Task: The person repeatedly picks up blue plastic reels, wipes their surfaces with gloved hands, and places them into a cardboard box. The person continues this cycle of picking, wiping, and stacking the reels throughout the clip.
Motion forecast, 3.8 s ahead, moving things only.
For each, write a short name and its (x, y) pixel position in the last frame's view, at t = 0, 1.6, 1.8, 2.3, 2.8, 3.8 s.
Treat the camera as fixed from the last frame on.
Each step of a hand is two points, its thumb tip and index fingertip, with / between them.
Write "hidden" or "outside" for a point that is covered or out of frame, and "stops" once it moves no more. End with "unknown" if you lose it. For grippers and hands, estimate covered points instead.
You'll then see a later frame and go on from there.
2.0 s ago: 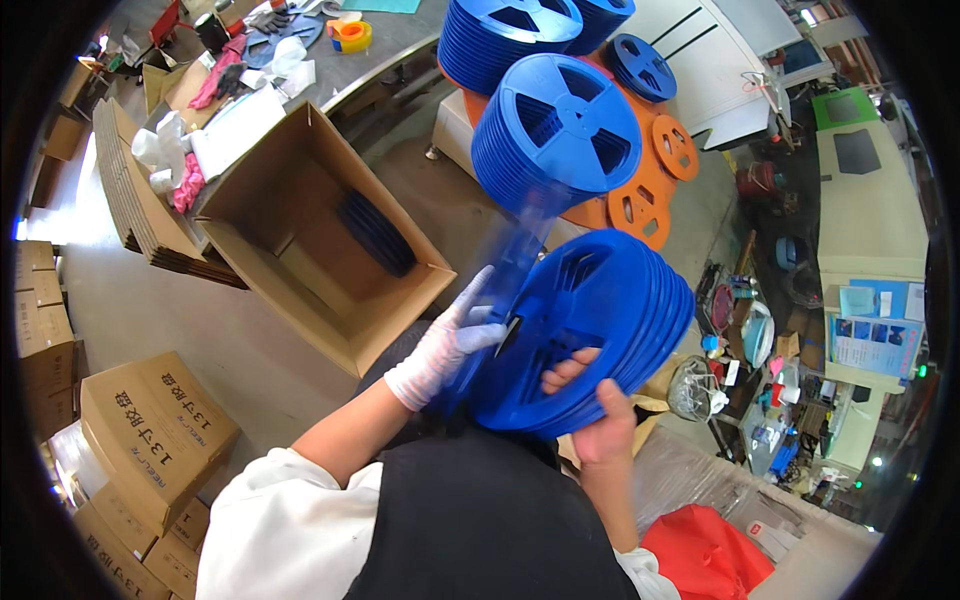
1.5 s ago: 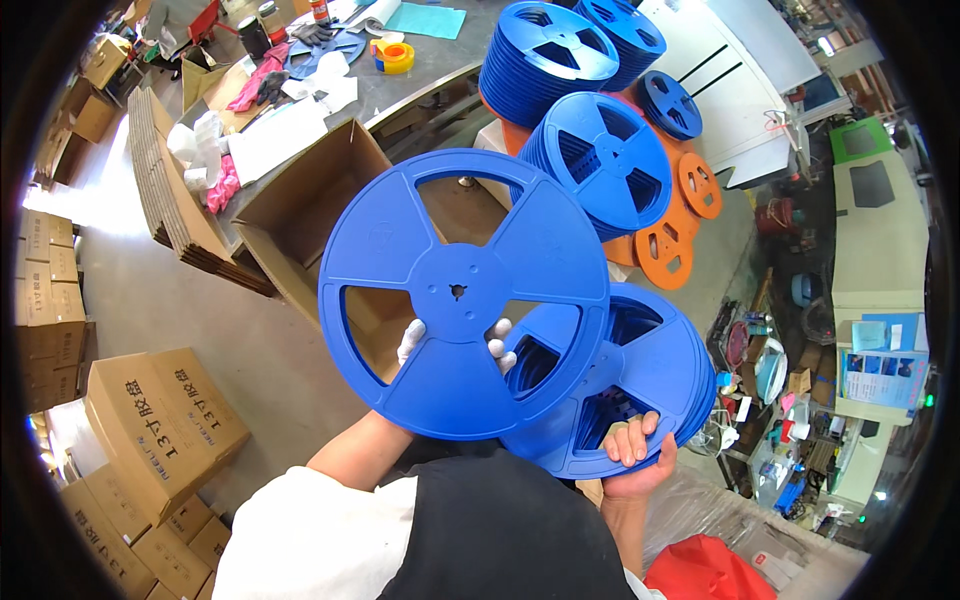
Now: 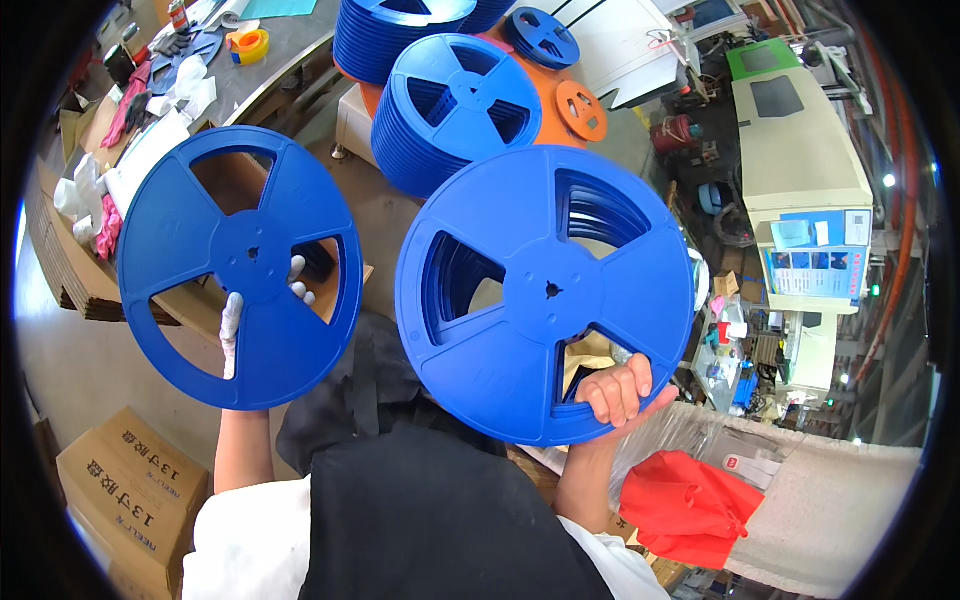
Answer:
bunch of blue plastic reels: (549, 294) (526, 316) (530, 318) (535, 321) (546, 321) (512, 267)
small bunch of blue plastic reels: (245, 264) (328, 263) (334, 261) (329, 256) (223, 256) (419, 271)
left hand: (234, 289)/(281, 254) (297, 308)/(374, 281) (299, 298)/(376, 276) (294, 272)/(370, 253) (190, 297)/(250, 249) (441, 314)/(433, 256)
right hand: (680, 391)/(646, 394) (566, 345)/(541, 336) (573, 355)/(544, 343) (613, 382)/(589, 351) (659, 406)/(638, 376) (477, 369)/(475, 318)

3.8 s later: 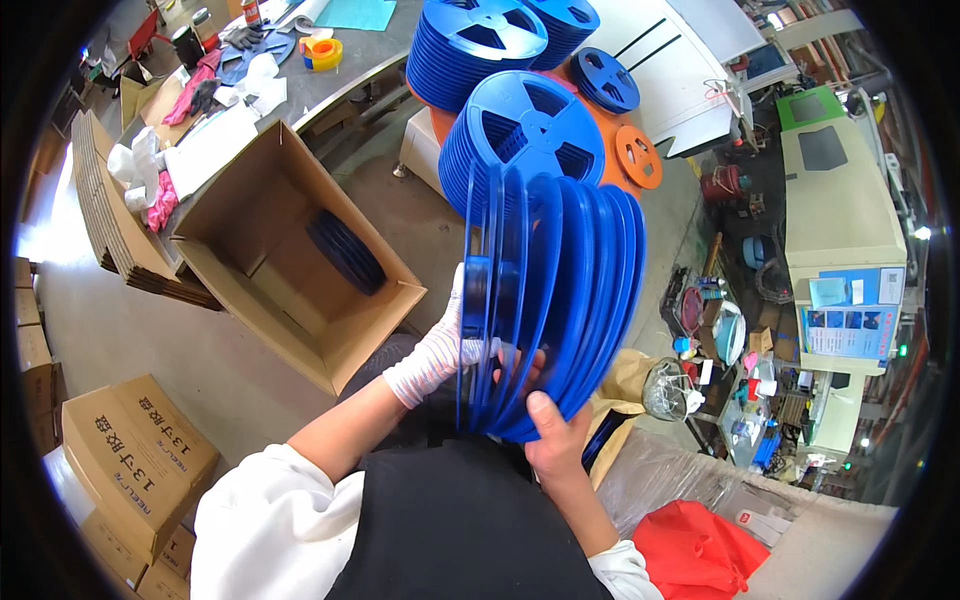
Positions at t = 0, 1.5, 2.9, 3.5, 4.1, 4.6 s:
bunch of blue plastic reels: (573, 307) (558, 355) (540, 335) (521, 349) (543, 307) (559, 331)
small bunch of blue plastic reels: (483, 300) (302, 297) (363, 260) stops
left hand: (499, 343)/(495, 287) (331, 310)/(358, 297) (327, 260)/(339, 253) (411, 335)/(416, 310) (489, 332)/(468, 274) (348, 287)/(418, 282)
right hand: (530, 398)/(532, 351) (622, 385)/(598, 380) (632, 409)/(620, 395) (627, 404)/(603, 387) (641, 393)/(601, 361) (606, 369)/(577, 351)

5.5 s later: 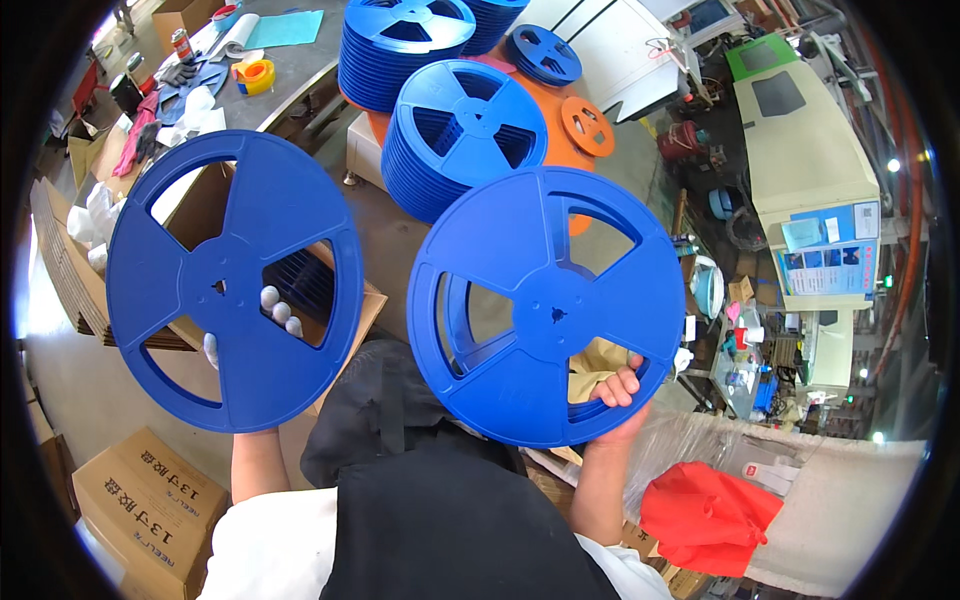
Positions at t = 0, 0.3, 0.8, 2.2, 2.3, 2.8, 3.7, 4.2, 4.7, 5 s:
bunch of blue plastic reels: (552, 310) (538, 308) (537, 298) (562, 309) (569, 307) (552, 311) (459, 328) stops
small bunch of blue plastic reels: (230, 282) (242, 293) (268, 293) (339, 286) (338, 290) (390, 308) hidden hidden hidden hidden
left hand: (210, 334)/(262, 292) (223, 336)/(267, 283) (304, 330)/(319, 292) (311, 327)/(380, 294) (309, 328)/(379, 295) (358, 354)/(442, 336) (403, 325)/(378, 317) (411, 301)/(389, 297) (418, 304)/(384, 280) (413, 307)/(379, 276)
right hand: (653, 374)/(636, 354) (647, 367)/(628, 348) (655, 367)/(624, 342) (672, 368)/(638, 346) (677, 369)/(644, 346) (574, 340)/(555, 314) (550, 401)/(543, 363) (532, 419)/(530, 378) (543, 426)/(536, 379) (548, 421)/(541, 383)

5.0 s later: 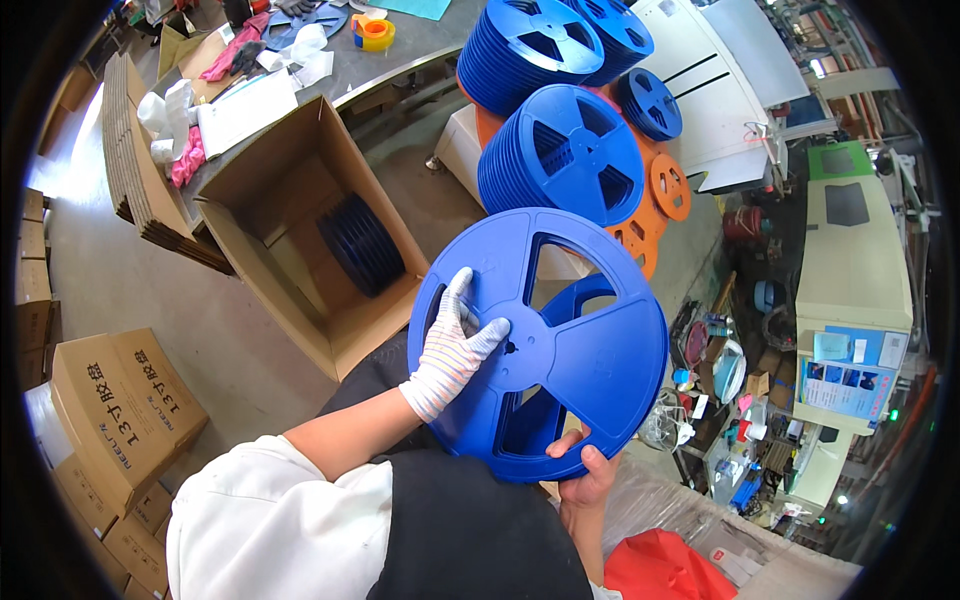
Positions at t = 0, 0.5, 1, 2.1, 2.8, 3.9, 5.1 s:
bunch of blue plastic reels: (535, 345) (530, 342) (522, 331) (620, 365) (616, 338) (487, 299) (475, 256)
small bunch of blue plastic reels: hidden hidden hidden (340, 291) (390, 274) hidden hidden
left hand: (493, 310)/(465, 270) (471, 302)/(457, 268) (409, 303)/(422, 283) (320, 272)/(318, 278) (388, 283)/(385, 281) (346, 272)/(384, 285) (330, 243)/(360, 242)
right hand: (587, 451)/(588, 415) (586, 443)/(585, 400) (625, 386)/(608, 366) (696, 450)/(682, 426) (706, 433)/(687, 394) (577, 363)/(547, 349) (482, 348)/(443, 349)

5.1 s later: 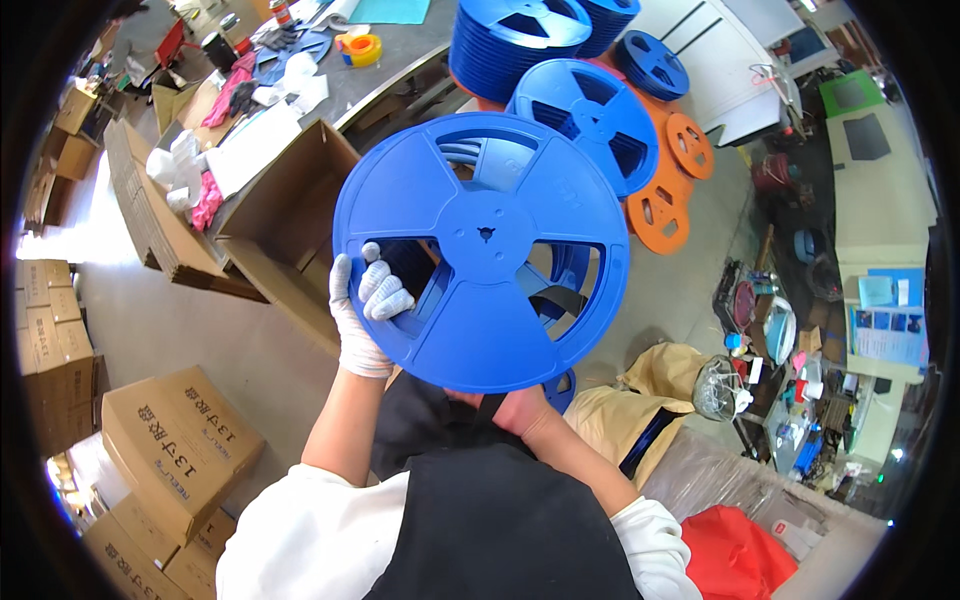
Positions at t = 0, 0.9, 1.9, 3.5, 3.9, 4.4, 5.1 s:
bunch of blue plastic reels: (483, 246) (354, 282) (341, 266) (371, 250) stops
single blue plastic reel: (558, 390) (558, 390) (560, 377) (656, 423) (660, 435) hidden hidden
left hand: (342, 257)/(370, 252) (302, 305)/(317, 299) (360, 288)/(365, 278) (450, 336)/(442, 348) (472, 362)/(460, 357) (413, 377)/(408, 372) (410, 416)/(407, 413)
right hand: (513, 339)/(474, 345) (553, 377)/(541, 380) (513, 375)/(528, 381) (634, 439)/(643, 446) (616, 398)/(637, 389) (520, 138)/(539, 123) (523, 168)/(530, 162)

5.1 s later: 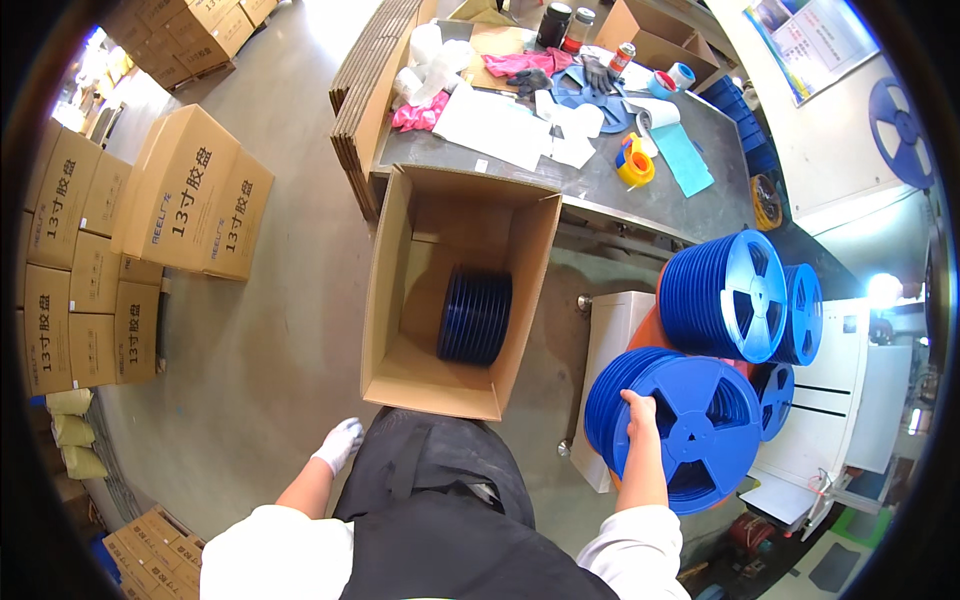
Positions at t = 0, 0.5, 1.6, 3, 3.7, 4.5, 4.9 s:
tall stack of blue plastic reels: (686, 433) (700, 490) (582, 522) (591, 508) (591, 513) (597, 507) (581, 482)
left hand: (358, 426)/(358, 419) (401, 387)/(402, 377) (533, 557)/(572, 532) (549, 490)/(565, 463) (556, 503)/(588, 474) (472, 399)/(482, 374) (515, 494)/(531, 423)
right hand: (623, 391)/(631, 388) (699, 527)/(707, 504) outside outside outside outside (557, 579)/(565, 532)

